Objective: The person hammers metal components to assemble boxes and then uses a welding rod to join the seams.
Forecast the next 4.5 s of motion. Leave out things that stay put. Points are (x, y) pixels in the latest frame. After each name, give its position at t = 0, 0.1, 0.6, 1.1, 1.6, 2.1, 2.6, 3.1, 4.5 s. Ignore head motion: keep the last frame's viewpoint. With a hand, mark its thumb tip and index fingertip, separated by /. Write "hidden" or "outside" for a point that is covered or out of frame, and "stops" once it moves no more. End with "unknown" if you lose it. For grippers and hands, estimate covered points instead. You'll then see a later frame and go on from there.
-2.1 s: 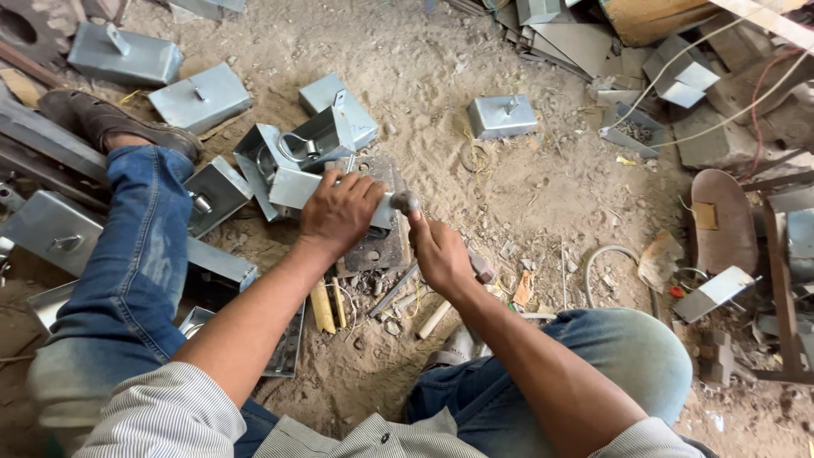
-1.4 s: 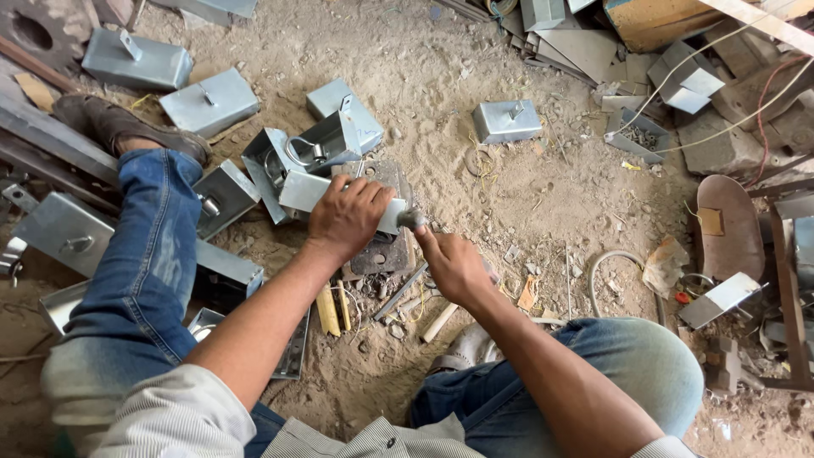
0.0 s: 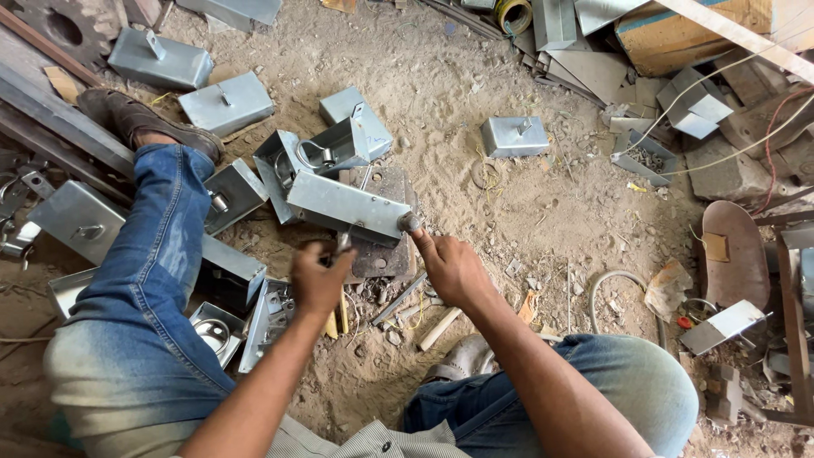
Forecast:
galvanized metal box with tab and ring: (348, 209) (348, 209) (351, 210) (359, 197) (358, 188) (361, 196) (367, 197) stops
ball-peen hammer with dark metal handle: (421, 238) (422, 239) (423, 240) (452, 219) (478, 229) (438, 230) (463, 231) (430, 235) (424, 223)
left hand: (354, 255)/(340, 258) (337, 249)/(321, 248) (322, 213)/(311, 183) (319, 177)/(316, 151) (365, 166)/(372, 152) (366, 176)/(376, 164) stops
right hand: (419, 232)/(436, 273) (419, 232)/(436, 273) (419, 233)/(436, 275) (453, 211)/(446, 250) (482, 230)/(465, 258) (446, 229)/(436, 259) (459, 224)/(445, 258) (443, 227)/(438, 266) (439, 211)/(433, 251)

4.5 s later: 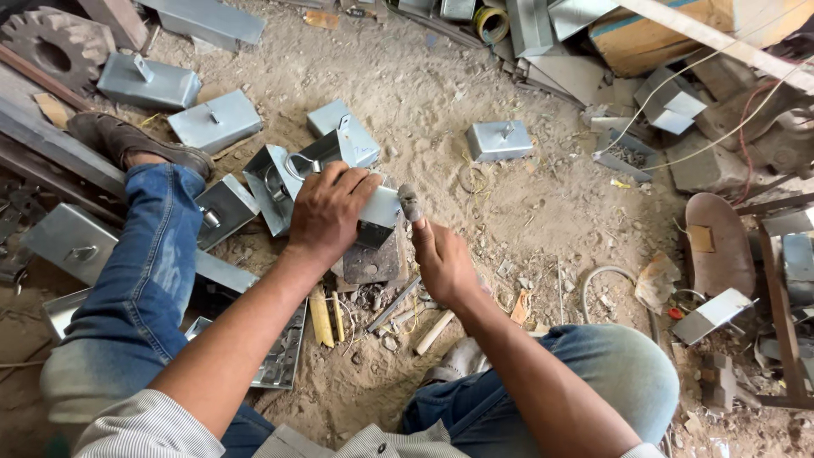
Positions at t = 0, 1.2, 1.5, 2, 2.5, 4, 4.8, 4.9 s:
galvanized metal box with tab and ring: (360, 207) (392, 196) (403, 200) (401, 204) (405, 206) (413, 206) (413, 199) (412, 199)
ball-peen hammer with dark metal handle: (418, 225) (429, 223) (416, 223) (418, 225) (429, 225) (436, 210) (401, 205) (406, 204)
left hand: (357, 186)/(375, 172) (379, 201)/(355, 187) (381, 213)/(364, 189) (382, 213)/(364, 189) (382, 210)/(364, 191) (389, 213)/(371, 193) stops
right hand: (432, 214)/(428, 253) (438, 224)/(430, 260) (423, 237)/(421, 267) (428, 230)/(427, 263) (431, 225)/(421, 258) (430, 206)/(424, 228) (409, 200)/(414, 233) (413, 200)/(418, 236)

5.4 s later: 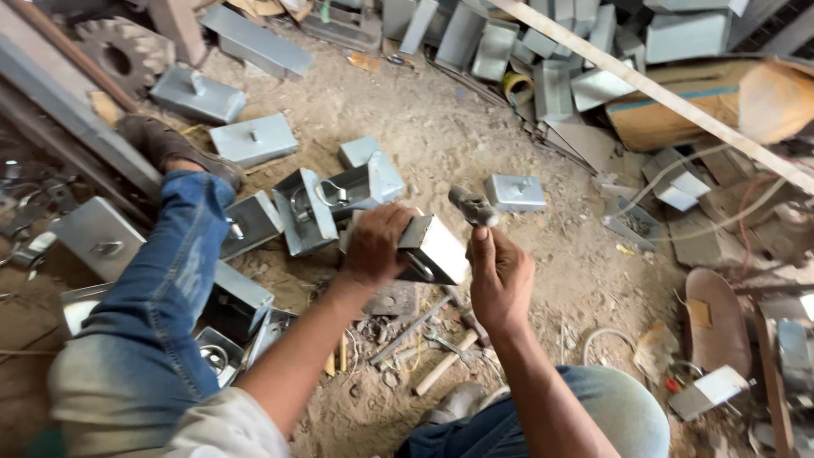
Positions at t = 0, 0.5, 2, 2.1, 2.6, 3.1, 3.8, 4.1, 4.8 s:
galvanized metal box with tab and ring: (430, 249) (366, 233) (366, 239) (367, 240) (354, 230) (375, 244) (382, 278) (385, 285) (362, 294)
ball-peen hammer with dark metal handle: (481, 229) (487, 250) (457, 263) (459, 261) (467, 250) (462, 280) (457, 301) (463, 301) (436, 309)
left hand: (426, 237)/(412, 213) (394, 229)/(399, 221) (394, 236)/(402, 227) (387, 240)/(404, 225) (380, 241)/(396, 212) (377, 201)/(369, 173) (351, 245)/(341, 222) (326, 240)/(317, 261) (301, 295)/(326, 287)
right hand: (484, 228)/(474, 263) (488, 251)/(470, 272) (461, 258)/(455, 291) (460, 252)/(455, 284) (468, 241)/(462, 279) (458, 256)/(447, 277) (414, 298)/(434, 285) (416, 304)/(442, 288) (413, 308)/(422, 295)

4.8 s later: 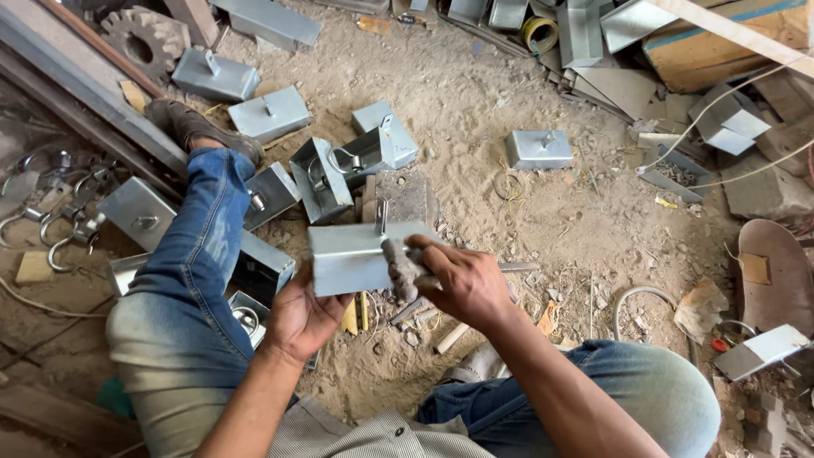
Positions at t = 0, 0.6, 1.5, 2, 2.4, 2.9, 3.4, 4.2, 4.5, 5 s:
galvanized metal box with tab and ring: (366, 257) (376, 216) (390, 223) (387, 224) (390, 217) (385, 219) (385, 213) (328, 199) (367, 201) (383, 187)
ball-peen hammer with dark metal handle: (439, 270) (472, 254) (437, 214) (424, 223) (450, 210) (421, 334) (383, 339) (375, 338) stops
yellow and black welding electrode holder with rod: hidden hidden hidden hidden hidden (546, 368) (546, 368) (543, 323) (575, 350) (665, 306)
left hand: (309, 260)/(332, 252) (323, 221)/(352, 216) (341, 214)/(356, 226) (337, 211)/(360, 221) (340, 209)/(355, 220) (334, 206)/(356, 214) (331, 213)/(354, 212) (282, 202)/(303, 190) (301, 181)/(331, 172) (366, 145)/(369, 166)
right hand: (416, 269)/(425, 256) (454, 221)/(451, 224) (438, 223)/(438, 243) (428, 230)/(436, 255) (448, 219)/(443, 240) (414, 335)/(426, 329) (382, 346)/(390, 332) (526, 300)/(521, 308) (576, 322)/(566, 324) (667, 293)/(658, 293)

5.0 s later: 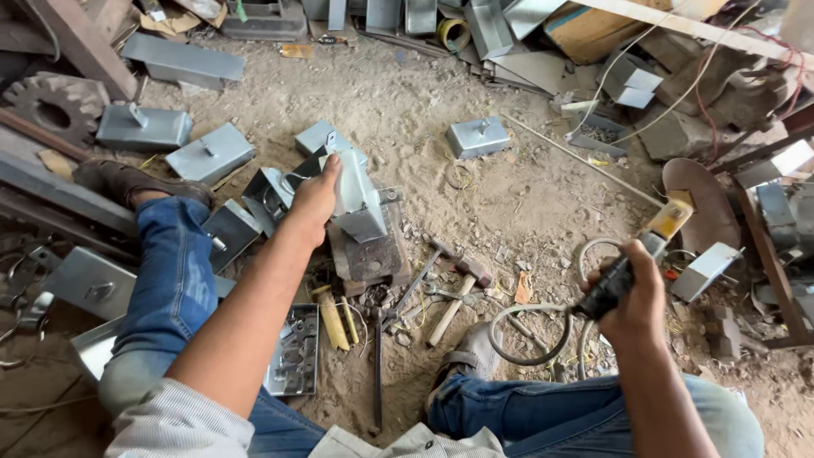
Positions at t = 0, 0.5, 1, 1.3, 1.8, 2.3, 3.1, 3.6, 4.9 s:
galvanized metal box with tab and ring: (355, 197) (351, 193) (347, 195) (348, 196) (343, 193) (326, 199) (322, 227) stops
yellow and black welding electrode holder with rod: (633, 261) (553, 309) (508, 336) (506, 331) (502, 327) (496, 320) (527, 311) (549, 318) (545, 321)
left hand: (332, 159)/(336, 180) (329, 152)/(335, 189) (319, 152)/(327, 192) (324, 153)/(330, 194) (304, 156)/(318, 189) (270, 170)/(289, 197) (250, 225)/(275, 225) (253, 242)/(280, 237) (256, 233)/(286, 230)
right hand: (632, 249)/(624, 251) (515, 324)/(543, 306) (471, 354)/(504, 316) (467, 350)/(503, 314) (465, 342)/(503, 304) (460, 338)/(492, 312) (504, 323)/(527, 313) (540, 310)/(550, 305) (537, 314)/(546, 310)

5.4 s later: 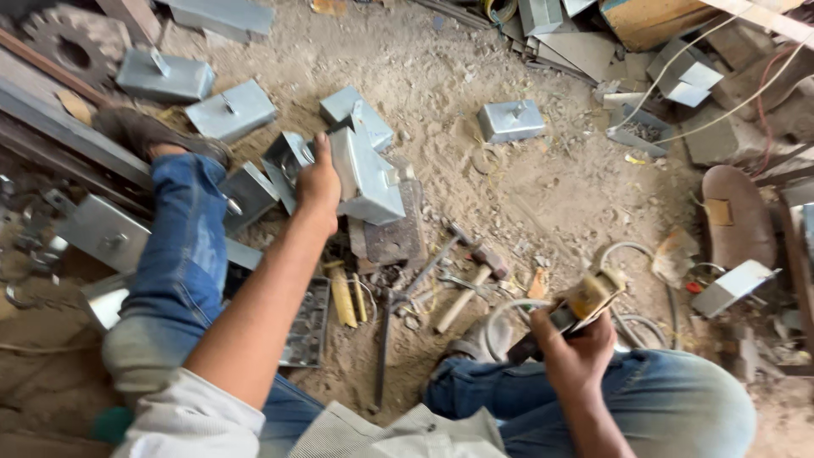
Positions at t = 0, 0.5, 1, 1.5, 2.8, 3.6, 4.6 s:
yellow and black welding electrode holder with rod: (570, 316) (524, 330) (509, 327) (523, 333) (515, 337) (515, 334) (520, 340)
right hand: (538, 315)/(561, 303) (489, 339)/(515, 318) (474, 337)/(499, 311) (484, 340)/(510, 318) (479, 349)/(510, 312) (479, 342)/(505, 315) (484, 351)/(514, 314)

